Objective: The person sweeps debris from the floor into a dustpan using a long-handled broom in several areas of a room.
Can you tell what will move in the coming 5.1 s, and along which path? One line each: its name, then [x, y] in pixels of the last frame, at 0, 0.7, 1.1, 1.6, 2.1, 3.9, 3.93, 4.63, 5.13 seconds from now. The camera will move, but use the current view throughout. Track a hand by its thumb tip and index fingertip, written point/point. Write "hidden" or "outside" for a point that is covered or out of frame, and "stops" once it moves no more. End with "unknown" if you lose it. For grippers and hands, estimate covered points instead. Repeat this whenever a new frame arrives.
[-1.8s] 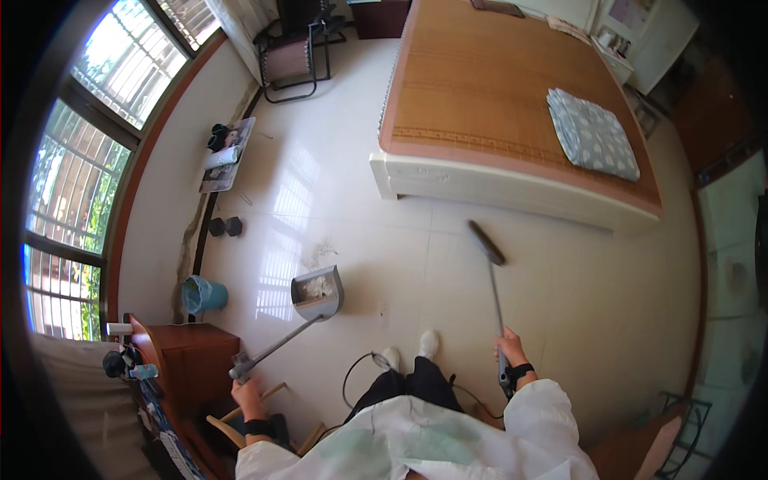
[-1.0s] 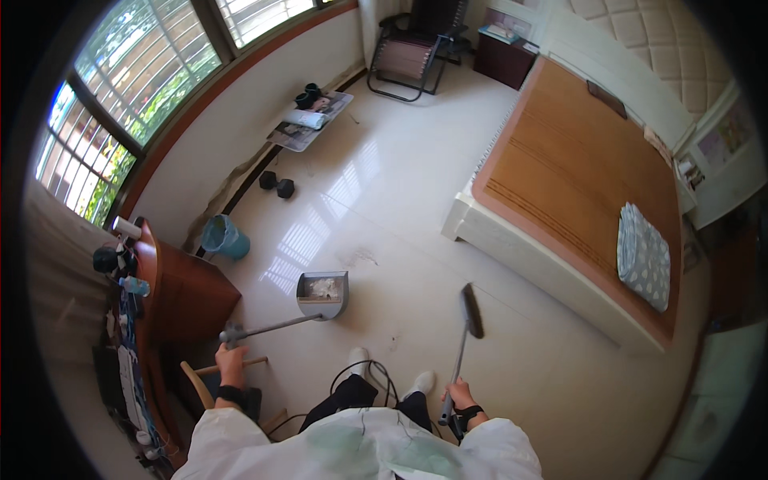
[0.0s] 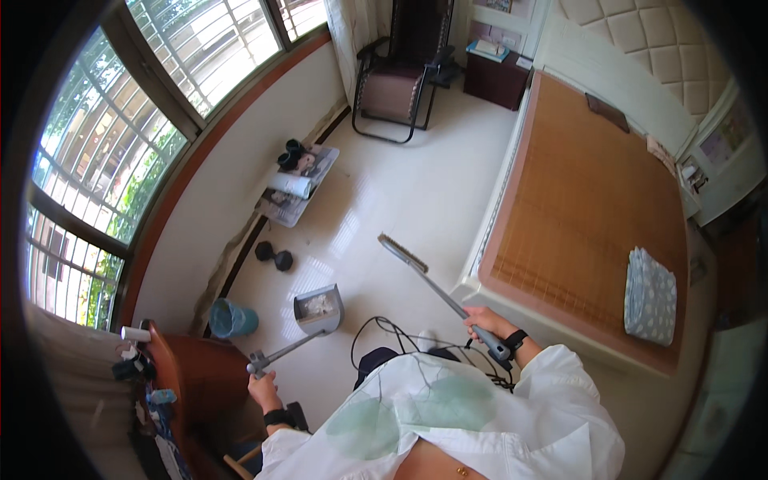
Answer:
grey long-handled broom: [432, 284] [449, 162] [447, 124] [435, 128] [406, 102] [461, 90] [464, 89] [488, 80] [481, 75]
grey long-handled dustpan: [318, 313] [348, 252] [359, 238] [367, 236] [373, 243] stops
left hand: [272, 370]/[266, 369] [303, 251]/[296, 250] [320, 226]/[313, 225] [353, 206]/[347, 208] [374, 240]/[371, 242] [385, 85]/[381, 84] [390, 84]/[385, 83] [438, 80]/[427, 76] [440, 80]/[429, 83]
right hand: [466, 319]/[462, 307] [466, 177]/[467, 180] [457, 134]/[457, 135] [458, 136]/[455, 138] [431, 104]/[427, 107] [487, 94]/[483, 97] [491, 93]/[487, 97] [501, 79]/[504, 86] [495, 73]/[497, 79]

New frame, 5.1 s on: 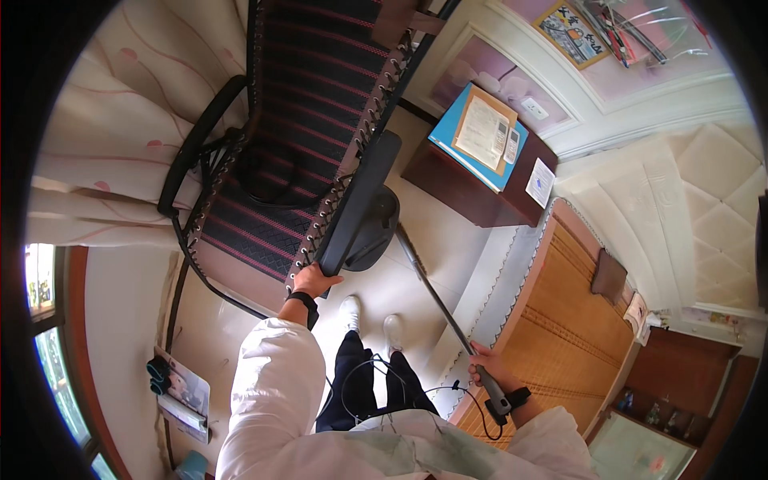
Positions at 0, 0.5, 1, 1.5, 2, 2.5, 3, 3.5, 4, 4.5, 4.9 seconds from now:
grey long-handled broom: [439, 302] [445, 285] [453, 314] [346, 410] [268, 423] [262, 421] [232, 404] [216, 405] [216, 420] [213, 415] [197, 414]
left hand: [340, 277]/[317, 267] [343, 306]/[319, 299] [314, 359]/[301, 361] [358, 475]/[359, 474] outside outside outside outside outside outside outside
right hand: [471, 357]/[470, 339] [483, 323]/[481, 306] [499, 335]/[489, 322] [417, 395]/[396, 377] [317, 430]/[304, 408] [302, 421]/[295, 412] [221, 403]/[223, 402] [213, 402]/[216, 403] [220, 409]/[224, 414] [215, 404]/[220, 408] [220, 421]/[214, 399]

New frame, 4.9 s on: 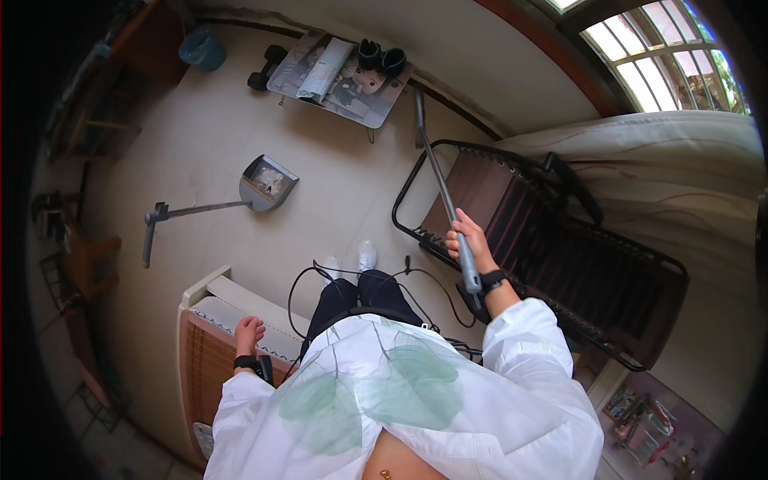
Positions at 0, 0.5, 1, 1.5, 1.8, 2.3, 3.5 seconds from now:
grey long-handled broom: [437, 174] [402, 177] [394, 194] [358, 217] [318, 238] [216, 205] [154, 183]
grey long-handled dustpan: [266, 187] [266, 187] [266, 187] [266, 187] [263, 188] [205, 211] [171, 251]
left hand: [254, 315]/[255, 314] [243, 331]/[244, 330] [223, 308]/[223, 305] [157, 240]/[134, 227] [169, 232]/[167, 229] [130, 319]/[129, 323] [122, 332]/[123, 338]
right hand: [457, 220]/[458, 205] [391, 195]/[393, 195] [384, 227]/[388, 220] [382, 257]/[383, 254] [321, 242]/[320, 247] [209, 221]/[208, 224] [153, 199]/[154, 203]

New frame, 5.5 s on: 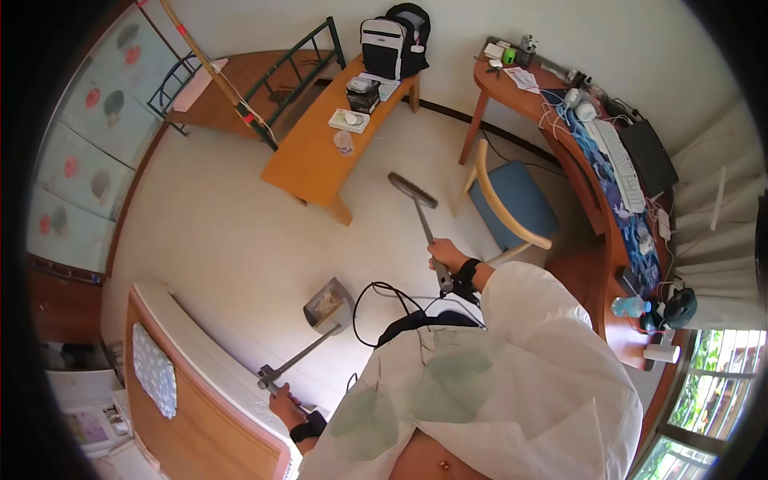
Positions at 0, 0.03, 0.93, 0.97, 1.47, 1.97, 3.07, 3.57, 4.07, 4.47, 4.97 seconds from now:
grey long-handled broom: [422, 218] [422, 212] [403, 123] [403, 123] [406, 119] [407, 111] [414, 155] [373, 158] [375, 205] [368, 289] [311, 336]
grey long-handled dustpan: [329, 311] [329, 305] [331, 275] [333, 275] [337, 272] [337, 250] [328, 319] [353, 337] [368, 363] [386, 387] [399, 417]
left hand: [287, 385]/[285, 390] [285, 379]/[283, 383] [284, 315]/[276, 315] [283, 311]/[276, 313] [280, 297]/[289, 300] [286, 298]/[291, 301] [325, 383]/[324, 389] [380, 421]/[385, 427] [412, 439]/[415, 444] [447, 456]/[451, 460] [473, 457]/[476, 459]
right hand: [429, 249]/[429, 251] [426, 241]/[427, 242] [415, 138]/[415, 133] [415, 137]/[414, 130] [412, 127]/[411, 123] [423, 119]/[420, 121] [419, 168]/[415, 162] [374, 171]/[374, 172] [406, 213]/[404, 215] [382, 301]/[384, 301] [330, 326]/[329, 324]

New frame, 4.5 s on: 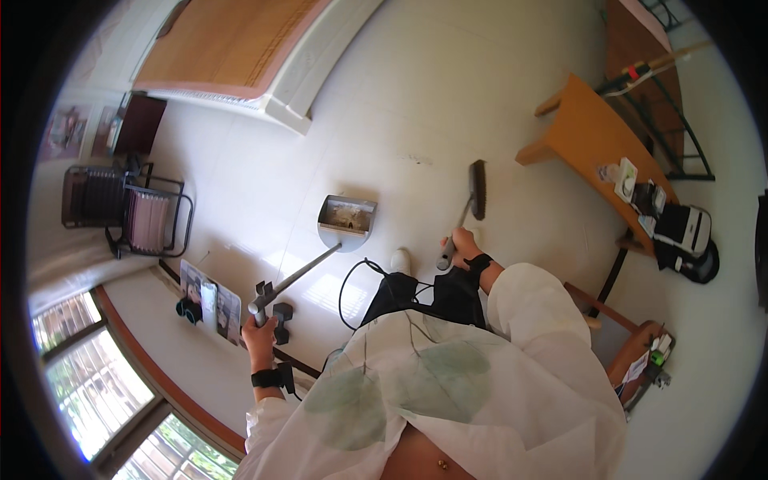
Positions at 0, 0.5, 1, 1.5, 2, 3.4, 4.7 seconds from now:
grey long-handled broom: [466, 211] [414, 144] [405, 154] [310, 157] [212, 170] [149, 148] [221, 218]
grey long-handled dustpan: [344, 227] [299, 247] [253, 244] [209, 255] [175, 249] [147, 188] [180, 193]
left hand: [272, 314]/[268, 319] [271, 341]/[269, 344] [251, 348]/[252, 353] [224, 333]/[225, 337] [183, 303]/[185, 305] [132, 241]/[132, 244] [130, 212]/[129, 214]
right hand: [452, 227]/[451, 229] [428, 169]/[428, 166] [453, 178]/[445, 169] [354, 155]/[353, 146] [228, 161]/[235, 154] [157, 143]/[158, 145] [220, 249]/[224, 251]

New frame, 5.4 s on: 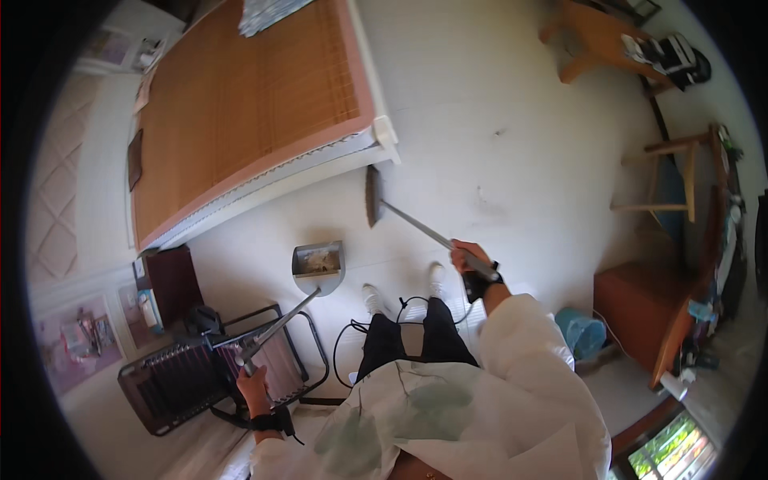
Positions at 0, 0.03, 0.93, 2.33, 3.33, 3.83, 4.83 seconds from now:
grey long-handled broom: [412, 221] [425, 222] [531, 161] [535, 274] [504, 225] [513, 163] [486, 170]
grey long-handled dustpan: [318, 271] [319, 270] [437, 233] [444, 243] [429, 239] [443, 218] [446, 206]
left hand: [263, 366]/[259, 369] [263, 360]/[259, 364] [330, 301]/[320, 301] [344, 263]/[336, 264] [353, 264]/[343, 260] [342, 266]/[333, 257] [339, 263]/[331, 258]
right hand: [450, 236]/[456, 247] [467, 240]/[473, 251] [519, 202]/[521, 201] [522, 330]/[522, 323] [504, 239]/[501, 244] [514, 208]/[510, 204] [531, 222]/[522, 211]

